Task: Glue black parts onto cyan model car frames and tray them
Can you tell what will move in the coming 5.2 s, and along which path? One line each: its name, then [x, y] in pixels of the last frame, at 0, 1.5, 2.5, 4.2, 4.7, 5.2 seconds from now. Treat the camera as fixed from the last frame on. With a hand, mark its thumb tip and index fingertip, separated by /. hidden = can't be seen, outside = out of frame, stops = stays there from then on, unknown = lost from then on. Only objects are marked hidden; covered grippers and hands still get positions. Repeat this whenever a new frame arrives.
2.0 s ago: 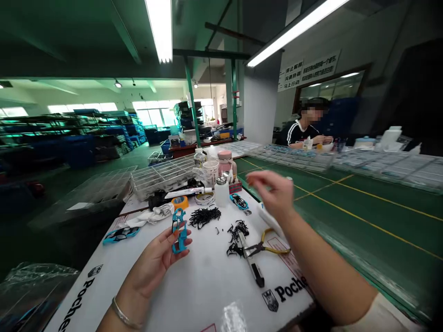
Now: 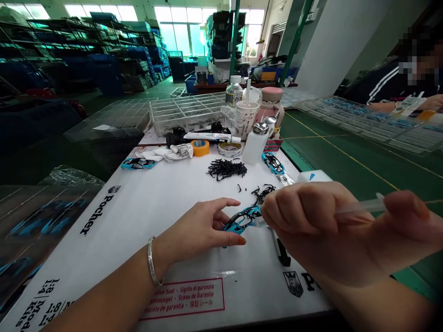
cyan model car frame: [242, 220] [242, 220] [243, 219] [241, 215] [261, 226] [261, 229]
glue syringe with blue tip: [339, 211] [260, 221] [262, 221] [333, 183] [371, 193] [305, 218]
left hand: [247, 243]/[242, 205] [248, 242]/[241, 205] [247, 241]/[240, 204] [233, 228]/[239, 189] [241, 228]/[249, 229] [241, 229]/[251, 236]
right hand: [406, 177]/[343, 231] [361, 191]/[343, 232] [376, 185]/[349, 234] unknown

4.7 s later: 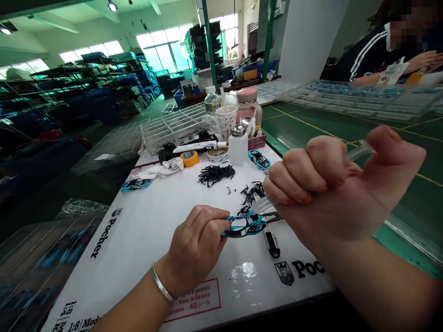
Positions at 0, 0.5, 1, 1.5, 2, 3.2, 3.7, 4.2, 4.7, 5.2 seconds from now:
cyan model car frame: [241, 224] [241, 226] [242, 226] [242, 225] [241, 224] [240, 223] [214, 208] [179, 176] [192, 183] [191, 193]
glue syringe with blue tip: [308, 180] [261, 211] [259, 212] [260, 211] [263, 208] [327, 205] [351, 140] [313, 146] stops
left hand: [225, 229]/[228, 229] [224, 229]/[230, 234] [225, 230]/[232, 234] [224, 230]/[231, 233] [223, 228]/[229, 234] [223, 226]/[225, 232] [210, 216]/[203, 201] [173, 188]/[173, 176] [183, 194]/[186, 183] [193, 203]/[187, 181]
right hand: [375, 116]/[342, 182] [346, 127]/[337, 190] [334, 133]/[328, 191] [329, 135]/[328, 191] [345, 134]/[336, 188] unknown

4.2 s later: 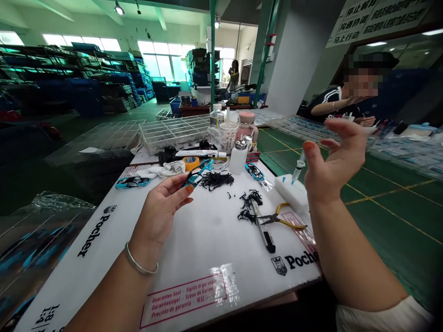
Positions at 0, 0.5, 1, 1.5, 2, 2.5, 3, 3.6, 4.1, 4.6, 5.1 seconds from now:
cyan model car frame: [197, 175] [208, 183] [203, 192] [215, 201] [226, 207] [226, 204] [226, 204] [216, 197] [236, 223] [234, 224] [219, 206]
thin black trim piece: hidden hidden hidden [243, 179] [228, 199] [228, 192] [236, 189] [237, 180] [222, 194] [217, 202] [223, 196]
left hand: [195, 184]/[189, 175] [202, 190]/[199, 182] [207, 200]/[199, 182] [211, 208]/[214, 189] [216, 210]/[228, 198] [216, 210]/[226, 197] [216, 209]/[226, 197] [216, 206]/[207, 189] [235, 226]/[228, 202] [239, 233]/[228, 219] [222, 207]/[215, 200]
right hand: [306, 143]/[326, 124] [245, 195]/[241, 198] [247, 189]/[245, 193] [243, 180]/[241, 179] [237, 195]/[232, 198] [237, 190]/[228, 192] [238, 187]/[234, 181] [240, 181]/[239, 180] [227, 194]/[225, 194] [224, 203]/[221, 205] [228, 194]/[226, 196]

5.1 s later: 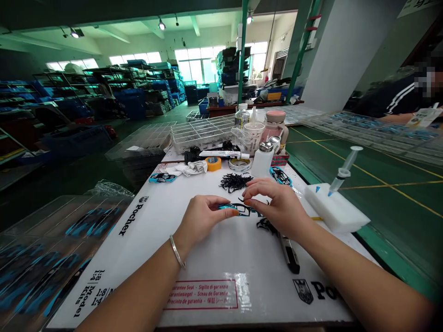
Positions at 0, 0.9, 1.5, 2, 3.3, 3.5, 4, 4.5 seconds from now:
cyan model car frame: [237, 210] [230, 197] stops
thin black trim piece: [242, 200] [237, 194] [232, 195] hidden hidden hidden hidden hidden
left hand: [240, 212]/[233, 203] [231, 198]/[224, 192] [232, 200]/[227, 194] [233, 201]/[226, 193] [231, 199]/[225, 190] stops
right hand: [247, 200]/[245, 201] [248, 198]/[244, 194] [243, 199]/[241, 201] [240, 200]/[238, 202] [243, 201]/[238, 198] [243, 200]/[237, 202] [246, 199]/[236, 203] [243, 200]/[233, 201]

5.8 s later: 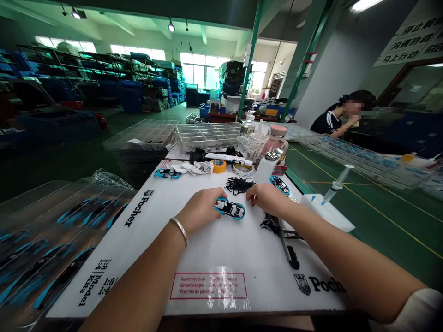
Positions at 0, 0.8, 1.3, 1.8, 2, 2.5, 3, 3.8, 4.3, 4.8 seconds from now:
cyan model car frame: [229, 208] [239, 204] [251, 204] [250, 203] [251, 203] [254, 206] [255, 207] [258, 206] stops
thin black trim piece: hidden [257, 192] [252, 199] [250, 199] [250, 199] [254, 205] [256, 206] [259, 204] [259, 203] [264, 194]
left hand: [215, 214]/[227, 203] [227, 210]/[232, 197] [240, 206]/[246, 200] [237, 205]/[247, 201] [239, 205]/[248, 204] [242, 208]/[251, 208] [242, 209]/[250, 210] [244, 207]/[252, 210] [243, 207]/[252, 208] [240, 207]/[249, 205]
right hand: [258, 201]/[250, 202] [266, 192]/[261, 193] [260, 198]/[255, 198] [257, 198]/[254, 199] [256, 200]/[254, 200] [254, 207]/[255, 205] [259, 208]/[258, 203] [262, 202]/[263, 205] [262, 202]/[266, 207] [266, 194]/[265, 198]

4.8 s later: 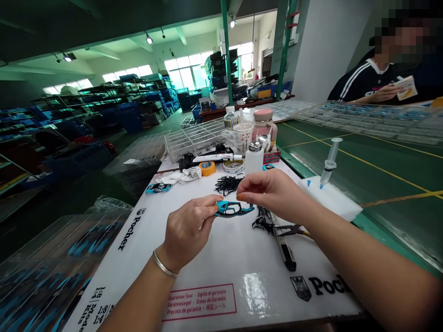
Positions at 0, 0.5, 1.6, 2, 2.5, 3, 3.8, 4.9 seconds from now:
cyan model car frame: [233, 208] [231, 212] [231, 213] [223, 201] [220, 204] [220, 205] [221, 197] [216, 200]
thin black trim piece: [237, 196] [232, 207] [231, 207] hidden hidden hidden hidden hidden
left hand: [216, 214]/[217, 213] [220, 216]/[222, 216] [224, 220]/[224, 210] [222, 211]/[213, 203] [218, 205]/[215, 205] [217, 204]/[213, 204] [210, 199]/[217, 202] [217, 205]/[216, 196]
right hand: [237, 196]/[240, 200] [238, 206]/[237, 209] [237, 205]/[239, 206] [238, 187]/[235, 184] [229, 204]/[227, 206] [228, 203]/[224, 206] [229, 199]/[222, 201] [227, 197]/[224, 184]

